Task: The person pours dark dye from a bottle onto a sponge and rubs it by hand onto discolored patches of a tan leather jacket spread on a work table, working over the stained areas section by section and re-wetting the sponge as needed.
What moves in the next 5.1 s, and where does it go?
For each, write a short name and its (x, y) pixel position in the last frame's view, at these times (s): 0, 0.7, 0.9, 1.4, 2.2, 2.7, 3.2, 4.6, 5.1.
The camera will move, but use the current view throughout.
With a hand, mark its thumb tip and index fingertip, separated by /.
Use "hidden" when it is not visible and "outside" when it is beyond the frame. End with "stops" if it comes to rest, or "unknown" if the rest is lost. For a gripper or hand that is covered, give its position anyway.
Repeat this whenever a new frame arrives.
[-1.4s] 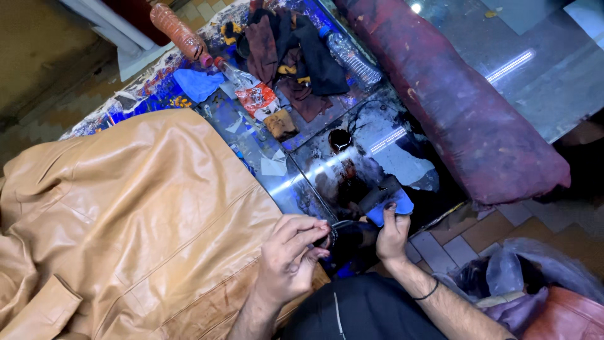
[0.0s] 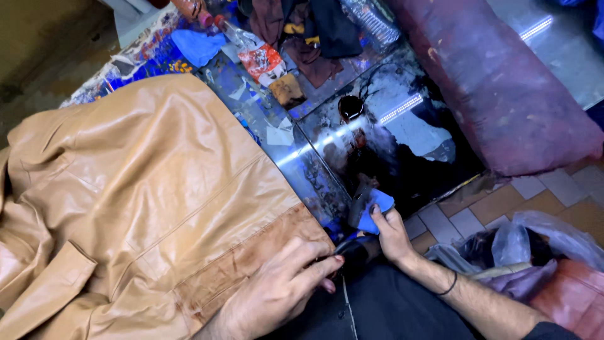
dark dye bottle: (351, 255) (351, 256) (352, 256) (365, 258) (372, 246) (369, 258) (371, 252) (340, 160) outside
dye-stained sponge with blue cloth: (370, 209) (371, 215) (365, 215) (374, 212) (379, 204) (381, 209) (382, 206) (425, 162) (437, 197)
left hand: (317, 279)/(339, 259) (339, 287)/(343, 264) (330, 297)/(344, 283) (344, 300)/(360, 287) (359, 272)/(362, 264) (368, 278)/(364, 274) (370, 288)/(371, 265) (364, 181)/(336, 151) (328, 22)/(282, 8)
right hand: (375, 208)/(364, 202) (377, 213)/(363, 218) (371, 211)/(359, 216) (377, 208)/(363, 211) (388, 201)/(374, 205) (388, 206)/(371, 214) (391, 204)/(376, 209) (429, 171)/(424, 158) (450, 199)/(431, 194)

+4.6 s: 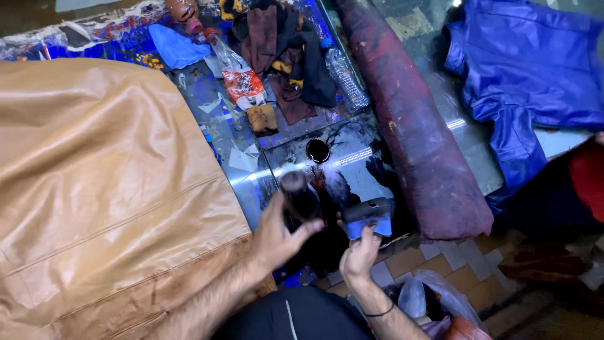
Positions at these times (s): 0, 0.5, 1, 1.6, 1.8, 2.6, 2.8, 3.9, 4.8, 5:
dark dye bottle: (301, 201) (294, 51) (282, 76) stops
dye-stained sponge with blue cloth: (367, 217) (371, 250) (351, 222) (344, 192) (338, 197) (336, 197) (318, 215) (335, 218) (237, 254) (239, 254)
left hand: (321, 225)/(299, 191) (314, 78)/(276, 51) (241, 216)/(231, 193) (220, 250)/(207, 229) (219, 248)/(207, 228) (216, 246)/(207, 227) (212, 245)/(206, 230) (156, 256)/(151, 219) (153, 275)/(159, 236) (154, 266)/(153, 229)
right hand: (369, 226)/(366, 213) (381, 253)/(366, 246) (354, 218)/(348, 206) (343, 193)/(345, 193) (339, 197)/(338, 187) (342, 198)/(331, 193) (332, 213)/(322, 207) (336, 211)/(348, 207) (244, 243)/(245, 229) (247, 242)/(248, 229)

